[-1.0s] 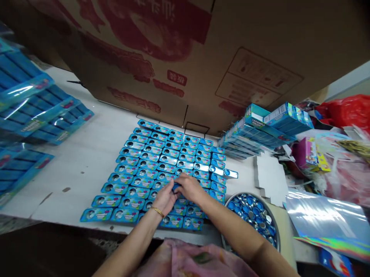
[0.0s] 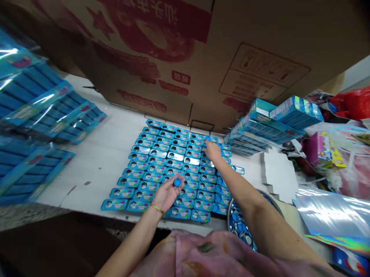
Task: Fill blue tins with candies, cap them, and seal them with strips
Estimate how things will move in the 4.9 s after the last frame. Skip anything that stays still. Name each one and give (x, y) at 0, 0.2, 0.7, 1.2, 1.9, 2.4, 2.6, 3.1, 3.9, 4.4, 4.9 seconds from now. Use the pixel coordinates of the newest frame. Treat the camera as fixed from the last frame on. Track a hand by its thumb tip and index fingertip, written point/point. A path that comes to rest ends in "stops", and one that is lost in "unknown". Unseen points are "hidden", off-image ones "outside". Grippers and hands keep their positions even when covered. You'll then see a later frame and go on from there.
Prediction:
handful of round blue caps: (177, 182) (177, 185) (176, 190) (175, 195) hidden hidden hidden hidden hidden hidden hidden
handful of blue and silver caps: hidden hidden hidden hidden hidden hidden hidden hidden (207, 205) (176, 203) (179, 199)
left hand: (175, 179)/(179, 174) (177, 177)/(181, 177) (176, 184)/(180, 180) (170, 185)/(177, 183) (172, 183)/(178, 182) (177, 195)/(180, 191) (182, 197)/(185, 194) (219, 208)/(221, 207) (206, 191)/(210, 192) (177, 190)/(181, 189) (178, 187)/(183, 186)
right hand: (201, 151)/(202, 145) (181, 183)/(178, 181) (205, 154)/(204, 149) (204, 157)/(204, 149) (205, 161)/(203, 156) (203, 161)/(204, 155) (232, 185)/(234, 179) (251, 221)/(252, 210) (213, 201)/(213, 191) (208, 177)/(208, 174) (201, 177)/(203, 171)

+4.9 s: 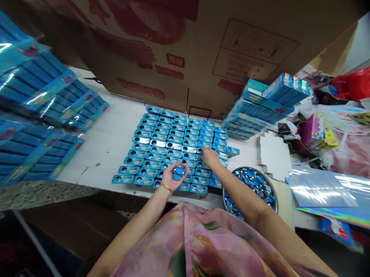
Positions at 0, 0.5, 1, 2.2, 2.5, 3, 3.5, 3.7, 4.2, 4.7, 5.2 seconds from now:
handful of blue and silver caps: (177, 172) (179, 176) (170, 178) (167, 190) (170, 190) (175, 177) (175, 177) (173, 178) (174, 178) (171, 183) (173, 185)
left hand: (176, 163)/(180, 162) (180, 166)/(183, 165) (168, 167)/(172, 166) (168, 179)/(172, 177) (171, 178)/(175, 177) (175, 167)/(178, 166) (175, 168)/(178, 167) (173, 169)/(175, 168) (174, 169)/(178, 167) (172, 174)/(175, 171) (174, 176)/(179, 173)
right hand: (198, 156)/(199, 150) (197, 161)/(196, 162) (188, 195)/(183, 190) (206, 190)/(202, 191) (201, 160)/(199, 157) (190, 167)/(189, 162) (202, 164)/(200, 162) (201, 165)/(198, 163) (193, 169)/(194, 163) (198, 177)/(197, 176) (197, 178)/(197, 170)

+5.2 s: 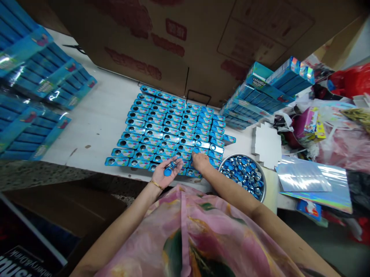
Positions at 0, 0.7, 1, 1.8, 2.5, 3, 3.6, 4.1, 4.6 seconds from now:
handful of blue and silver caps: (170, 169) (159, 173) (156, 172) (150, 185) (157, 173) (166, 168) (155, 166) (167, 166) (157, 165)
left hand: (171, 161)/(176, 158) (166, 165)/(172, 164) (162, 165)/(169, 163) (154, 174)/(155, 174) (159, 165)/(160, 162) (165, 162)/(165, 161) (155, 162)/(158, 158) (167, 164)/(169, 161) (155, 161)/(158, 159)
right hand: (194, 164)/(194, 157) (192, 171)/(191, 170) (190, 172)/(195, 166) (176, 170)/(173, 167) (164, 168)/(158, 166) (172, 162)/(169, 162) (176, 162)/(176, 154) (171, 165)/(166, 162) (180, 152)/(179, 146)

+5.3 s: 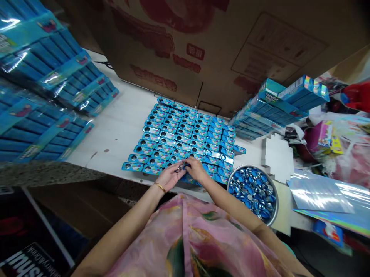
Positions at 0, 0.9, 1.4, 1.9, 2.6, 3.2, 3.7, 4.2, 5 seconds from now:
handful of blue and silver caps: hidden hidden hidden hidden hidden hidden hidden (205, 164) (179, 156)
left hand: (179, 166)/(182, 162) (177, 161)/(180, 155) (180, 161)/(183, 156) (179, 152)/(188, 153) (175, 159)/(179, 156) (197, 165)/(200, 164) (214, 172)/(217, 172) (206, 155)/(210, 157) (180, 148)/(185, 149)
right hand: (186, 165)/(180, 162) (178, 165)/(178, 159) (210, 145)/(211, 142) (189, 156)/(190, 152) (193, 149)/(193, 141) (244, 185)/(253, 179) (259, 187)/(260, 184) (209, 165)/(205, 157) (197, 139)/(196, 138)

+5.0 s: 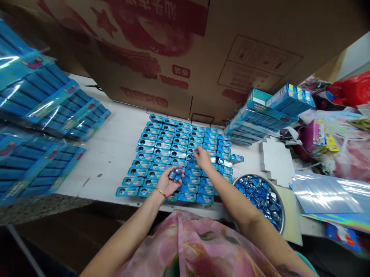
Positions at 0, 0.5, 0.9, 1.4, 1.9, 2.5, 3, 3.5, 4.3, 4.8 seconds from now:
handful of blue and silver caps: (175, 175) (164, 171) (170, 174) (172, 178) (163, 175) (167, 174) (163, 173) (162, 173) (166, 169) (162, 169)
left hand: (176, 167)/(181, 166) (165, 165)/(171, 161) (170, 165)/(173, 167) (173, 170)/(177, 173) (163, 168)/(171, 167) (167, 166)/(171, 166) (163, 165)/(167, 165) (162, 164)/(167, 165) (168, 160)/(173, 159) (163, 160)/(168, 159)
right hand: (193, 154)/(192, 152) (189, 150)/(190, 144) (172, 170)/(168, 170) (178, 169)/(175, 169) (190, 156)/(190, 152) (173, 172)/(170, 173) (192, 144)/(192, 139) (190, 145)/(191, 139) (190, 142)/(189, 142) (191, 140)/(193, 133)

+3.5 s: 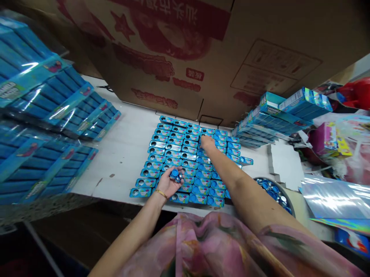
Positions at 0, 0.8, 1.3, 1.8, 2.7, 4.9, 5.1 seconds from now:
handful of blue and silver caps: (176, 175) (180, 172) (176, 172) (179, 169) (175, 165) (160, 164) (160, 162)
left hand: (176, 167)/(181, 168) (181, 163)/(186, 162) (176, 163)/(181, 162) (180, 162)/(182, 162) (175, 158)/(180, 156) (160, 157)/(163, 152) (158, 153)/(162, 149)
right hand: (201, 148)/(201, 142) (201, 145)/(200, 144) (202, 142)/(203, 136) (182, 171)/(179, 169) (196, 138)/(196, 135) (186, 123)/(187, 121) (173, 139)/(172, 137)

